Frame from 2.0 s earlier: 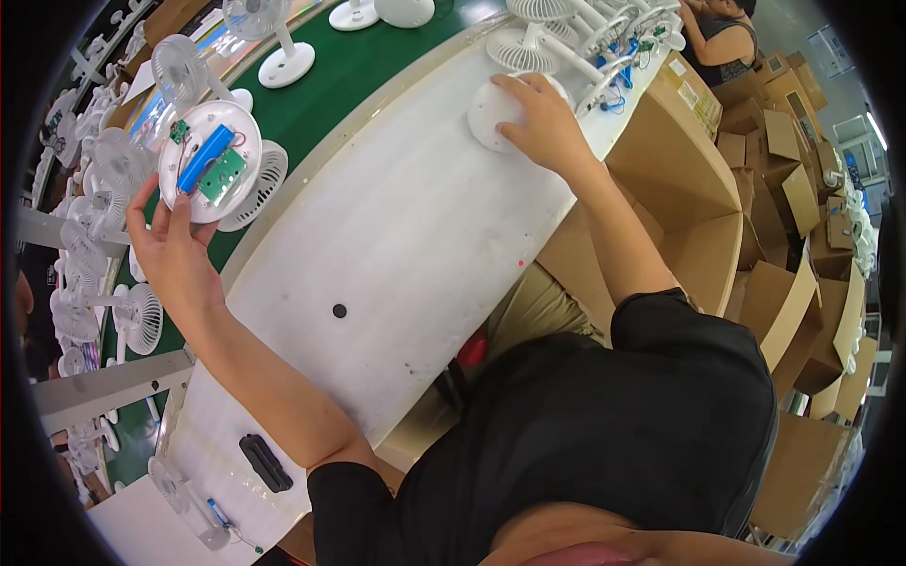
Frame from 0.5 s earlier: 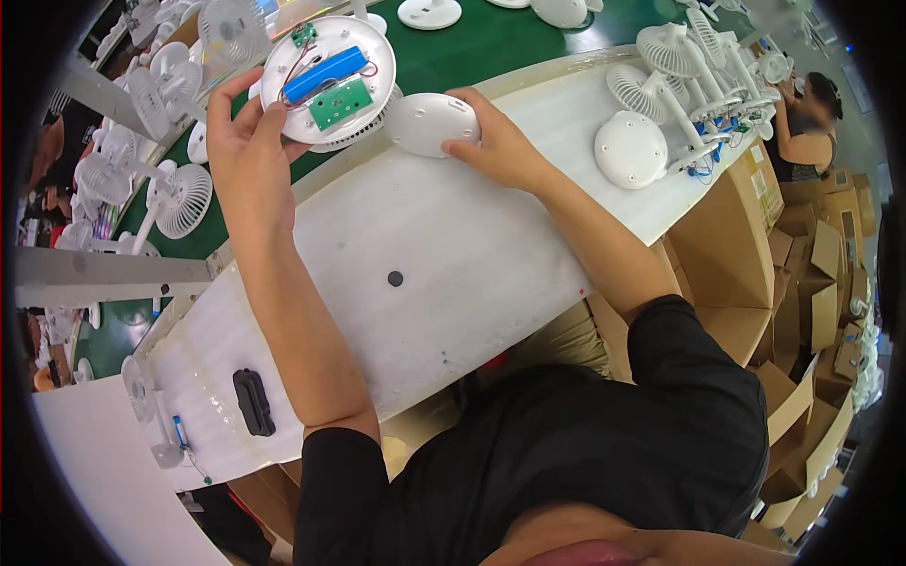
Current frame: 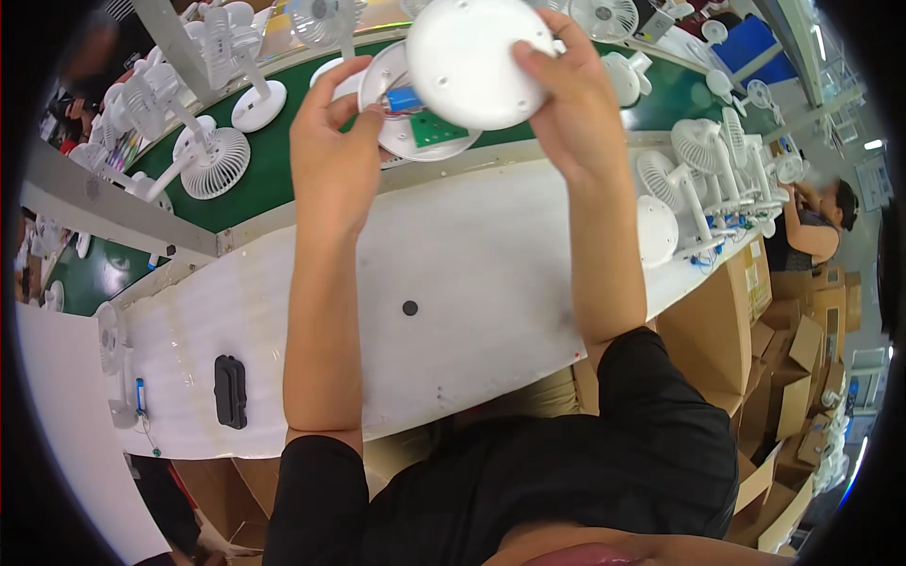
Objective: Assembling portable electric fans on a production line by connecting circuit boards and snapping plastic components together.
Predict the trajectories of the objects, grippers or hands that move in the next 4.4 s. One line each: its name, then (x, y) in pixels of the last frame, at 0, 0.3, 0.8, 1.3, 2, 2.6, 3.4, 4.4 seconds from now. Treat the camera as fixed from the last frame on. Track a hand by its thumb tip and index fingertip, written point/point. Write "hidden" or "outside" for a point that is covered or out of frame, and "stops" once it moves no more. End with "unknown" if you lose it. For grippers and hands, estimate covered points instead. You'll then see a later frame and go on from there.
white portable fan: (411, 110) (422, 105) (419, 97) (412, 42) (452, 125) (416, 183) (308, 158) (259, 235)
round white base cover: (478, 61) (438, 94) (423, 100) (431, 126) (456, 196) (411, 267) (292, 226) (196, 287)
left hand: (377, 116)/(368, 65) (389, 110)/(377, 66) (394, 109)/(367, 59) (404, 191)/(317, 68) (421, 234)/(412, 150) (386, 275)/(366, 185) (173, 182)/(237, 171) (96, 228)/(151, 194)
right hand: (517, 53)/(519, 10) (472, 74)/(471, 41) (453, 94)/(460, 32) (466, 188)/(501, 37) (442, 243)/(439, 147) (387, 258)/(378, 188) (300, 271)/(291, 185) (260, 333)/(205, 204)

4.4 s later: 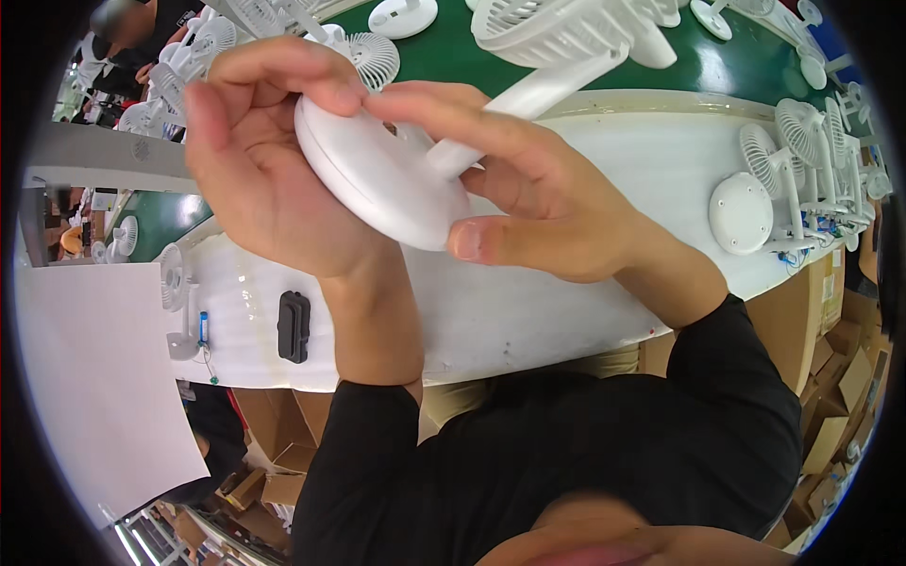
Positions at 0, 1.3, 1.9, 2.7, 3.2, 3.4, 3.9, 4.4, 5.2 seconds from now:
white portable fan: (474, 134) (566, 115) (614, 108) (624, 103) (595, 92) (635, 103) (609, 102) (624, 117) (593, 121)
round white base cover: (361, 191) (423, 198) (456, 171) (485, 211) (476, 186) (500, 220) (509, 198) (532, 215) (472, 188)
left hand: (196, 107)/(304, 63) (231, 91)/(406, 73) (273, 58)/(450, 53) (259, 180)/(504, 87) (261, 102)/(479, 84) (278, 130)/(502, 103) (314, 109)/(503, 149) (365, 138)/(517, 159) (313, 58)/(444, 90)
right hand: (438, 259)/(379, 92) (510, 246)/(440, 87) (496, 251)/(467, 31) (518, 284)/(464, 40) (496, 207)/(468, 0) (510, 227)/(468, 20) (518, 206)/(491, 25) (535, 223)/(472, 78) (511, 236)/(467, 41)

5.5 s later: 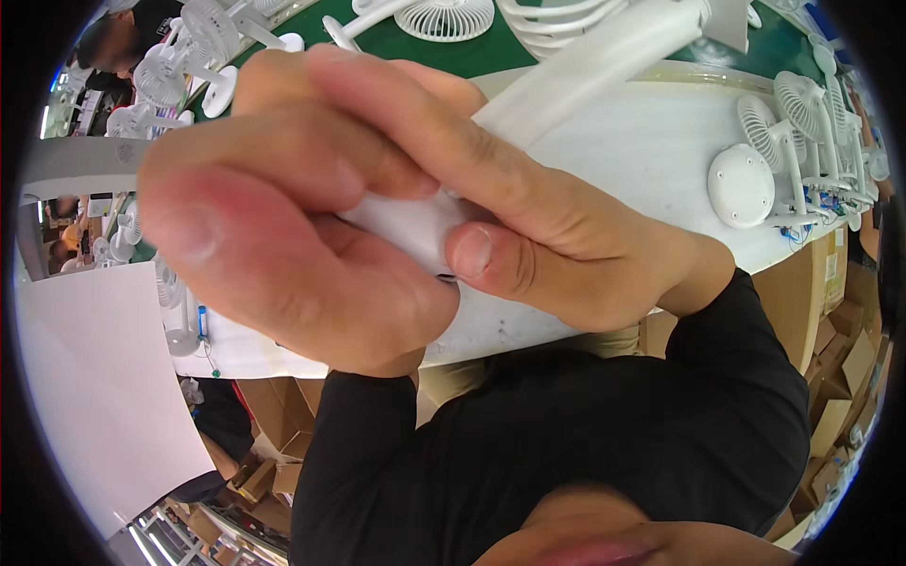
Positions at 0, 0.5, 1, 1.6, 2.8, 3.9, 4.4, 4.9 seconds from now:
white portable fan: (552, 92) (415, 74) (485, 96) (562, 178) (503, 111) (627, 171) (582, 189) (640, 228)
round white base cover: (396, 241) (348, 202) (369, 190) (393, 225) (374, 182) (564, 170) (496, 180) hidden
white portable fan: (418, 17) (418, 17) (418, 17) (418, 17) (418, 17) (418, 17) (475, 9) (393, 156)
left hand: (203, 141)/(351, 122) (157, 129)/(235, 107) (136, 204)/(286, 127) (155, 188)/(376, 154) (187, 89)/(350, 32) (540, 62)/(541, 64) (415, 21)/outside (276, 173)/(265, 153)
right hand: (443, 283)/(331, 75) (463, 245)/(390, 98) (421, 229)/(387, 83) (446, 298)/(413, 95) (421, 200)/(406, 122) (598, 164)/(585, 104) (509, 150)/(506, 128) (322, 223)/(290, 148)

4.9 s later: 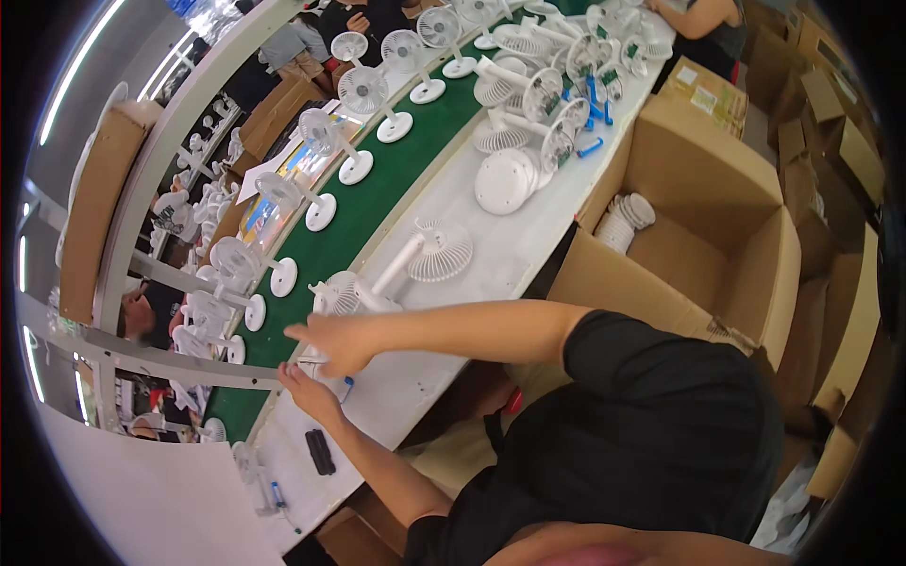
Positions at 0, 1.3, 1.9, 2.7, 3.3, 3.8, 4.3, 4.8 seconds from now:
white portable fan: (408, 262) (408, 262) (408, 262) (415, 264) (431, 277) (407, 250) (440, 267) (453, 347)
round white base cover: hidden (365, 301) (365, 301) (397, 293) (399, 314) (381, 351) (387, 329) (434, 276)
white portable fan: (337, 318) (438, 42) (509, 50) (509, 50) (509, 50) (509, 50) (509, 50) hidden
blue battery: hidden hidden hidden hidden hidden (365, 269) (445, 327) (484, 392)
left hand: (302, 367)/(293, 360) (381, 401)/(383, 396) (394, 383)/(396, 376) (422, 350)/(422, 345) (384, 346)/(379, 335) (356, 355)/(352, 339) (397, 319)/(376, 317) (396, 364)/(365, 334)
right hand: (326, 372)/(294, 340) (472, 1)/(468, 19) (440, 111)/(422, 95) (416, 263)/(409, 253) (409, 290)/(404, 275) (399, 254)/(392, 238) (438, 251)/(424, 229) (457, 331)/(432, 317)

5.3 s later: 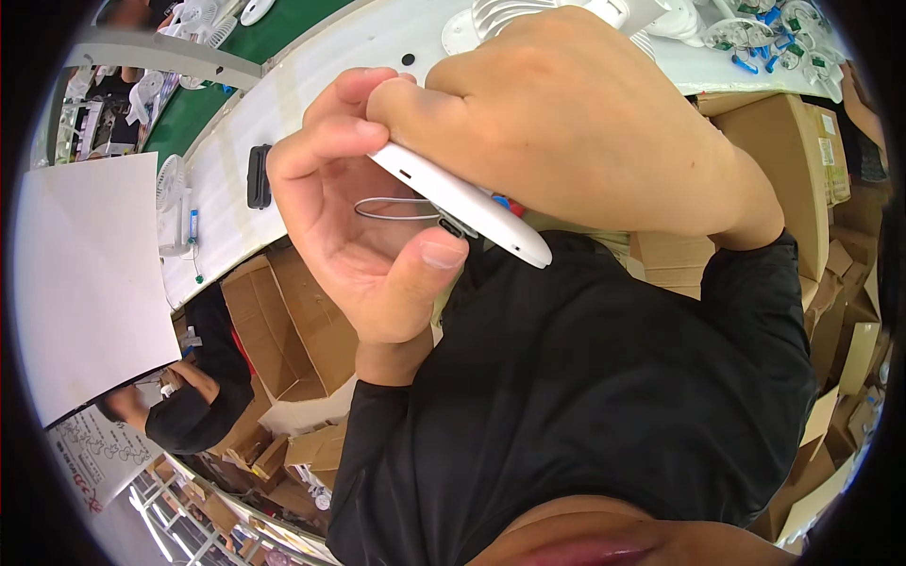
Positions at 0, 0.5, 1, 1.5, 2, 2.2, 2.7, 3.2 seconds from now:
white portable fan: (474, 177) (481, 211) (469, 213) (383, 125) (364, 123) (355, 114) (372, 103) (390, 100)
blue battery: (503, 202) (478, 200) (463, 199) (452, 199) (443, 180) (442, 164) (503, 83) (396, 87)
left hand: (457, 244)/(358, 103) (462, 264)/(359, 157) (445, 235)/(355, 164) (342, 180)/(297, 140) (311, 159)/(290, 135) (306, 147)/(294, 125) (331, 144)/(319, 122) (358, 138)/(352, 113)
right hand: (483, 166)/(421, 122) (469, 171)/(480, 173) (448, 185)/(446, 158) (393, 120)/(378, 104) (371, 110)/(321, 94) (414, 61)/(373, 38) (487, 125)/(486, 84) (426, 84)/(408, 73)

